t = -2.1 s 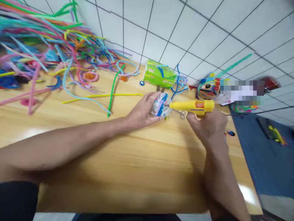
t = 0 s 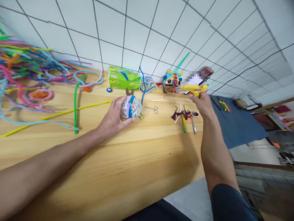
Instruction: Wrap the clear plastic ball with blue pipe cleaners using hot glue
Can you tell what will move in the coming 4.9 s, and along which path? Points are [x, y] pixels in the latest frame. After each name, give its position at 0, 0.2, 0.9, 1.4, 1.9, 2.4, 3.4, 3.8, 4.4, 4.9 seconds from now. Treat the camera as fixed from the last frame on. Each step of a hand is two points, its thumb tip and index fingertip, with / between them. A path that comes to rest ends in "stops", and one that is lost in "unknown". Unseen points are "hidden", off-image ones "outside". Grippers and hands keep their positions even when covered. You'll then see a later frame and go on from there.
long blue pipe cleaner: [144, 85] [144, 85] [144, 85] [144, 85] [143, 83] [156, 71] [141, 76] [141, 78] [139, 76] [138, 77]
left hand: [134, 118]/[129, 97] [135, 118]/[129, 96] [134, 118]/[128, 96] [134, 117]/[128, 96] [134, 117]/[128, 96] [134, 118]/[128, 96] [133, 118]/[130, 98] [127, 112]/[131, 98] stops

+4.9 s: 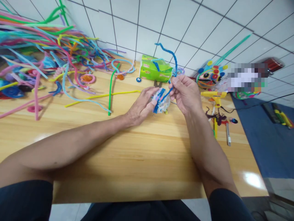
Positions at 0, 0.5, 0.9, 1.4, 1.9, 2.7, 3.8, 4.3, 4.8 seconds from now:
long blue pipe cleaner: [176, 66] [176, 63] [176, 63] [176, 61] [175, 63] [172, 72] stops
right hand: [172, 74]/[173, 82] [170, 75]/[173, 81] [170, 75]/[172, 81] [171, 75]/[171, 81] [170, 76]/[171, 81] [160, 97]/[161, 92] [160, 99]/[159, 91] [160, 99]/[161, 94] [159, 99]/[160, 92]

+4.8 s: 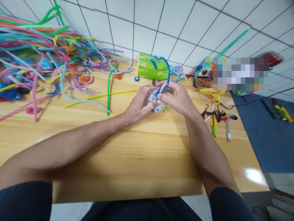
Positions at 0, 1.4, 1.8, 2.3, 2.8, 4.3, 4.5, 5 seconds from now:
left hand: [157, 102]/[158, 89] [157, 104]/[157, 91] [157, 105]/[157, 90] [157, 105]/[155, 92] [157, 106]/[158, 92] [157, 107]/[158, 93] [155, 106]/[158, 93] [156, 115]/[159, 90]
right hand: [157, 97]/[157, 90] [158, 97]/[155, 89] [158, 97]/[155, 90] [157, 100]/[156, 94] [158, 97]/[157, 91] [157, 96]/[158, 95] stops

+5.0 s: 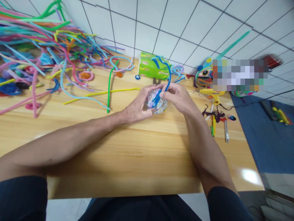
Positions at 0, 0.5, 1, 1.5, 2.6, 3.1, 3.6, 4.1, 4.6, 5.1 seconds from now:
long blue pipe cleaner: [170, 71] [170, 72] [169, 72] [171, 71] [172, 73] [172, 76] [174, 74] [174, 77] [175, 70] [178, 75]
left hand: [156, 113]/[160, 89] [156, 111]/[160, 90] [155, 106]/[160, 91] [157, 106]/[159, 88] [157, 108]/[159, 87] [156, 108]/[158, 88] [157, 107]/[159, 88] [156, 105]/[161, 88] [160, 108]/[161, 85] [160, 108]/[160, 89]

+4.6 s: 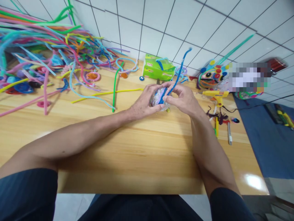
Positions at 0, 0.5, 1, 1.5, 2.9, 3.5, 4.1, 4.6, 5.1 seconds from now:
long blue pipe cleaner: [180, 72] [183, 76] [177, 78] [176, 73] [176, 78] [174, 78] stops

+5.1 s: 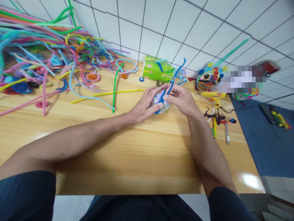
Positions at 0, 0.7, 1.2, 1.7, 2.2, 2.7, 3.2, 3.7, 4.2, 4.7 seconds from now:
clear plastic ball: [160, 101] [161, 101] [161, 101] [161, 101] [160, 101] [160, 99] [162, 101] [163, 99] [167, 95] [166, 96]
long blue pipe cleaner: [175, 77] [174, 79] [177, 77] [176, 78] [177, 77] [181, 77] [182, 75] [187, 75] [192, 77] [191, 78]
left hand: [163, 106]/[168, 87] [163, 106]/[165, 91] [162, 106]/[165, 90] [162, 106]/[164, 90] [164, 103]/[164, 88] [163, 105]/[163, 88] [164, 107]/[163, 91] [167, 108]/[167, 88] [168, 104]/[168, 86] [169, 104]/[167, 87]
right hand: [161, 98]/[163, 93] [163, 96]/[163, 92] [162, 96]/[162, 90] [161, 95]/[162, 92] [161, 95]/[162, 91] [162, 94]/[164, 90] [161, 96]/[164, 92] [166, 98]/[168, 92] [171, 95]/[171, 88] [169, 93]/[169, 86]

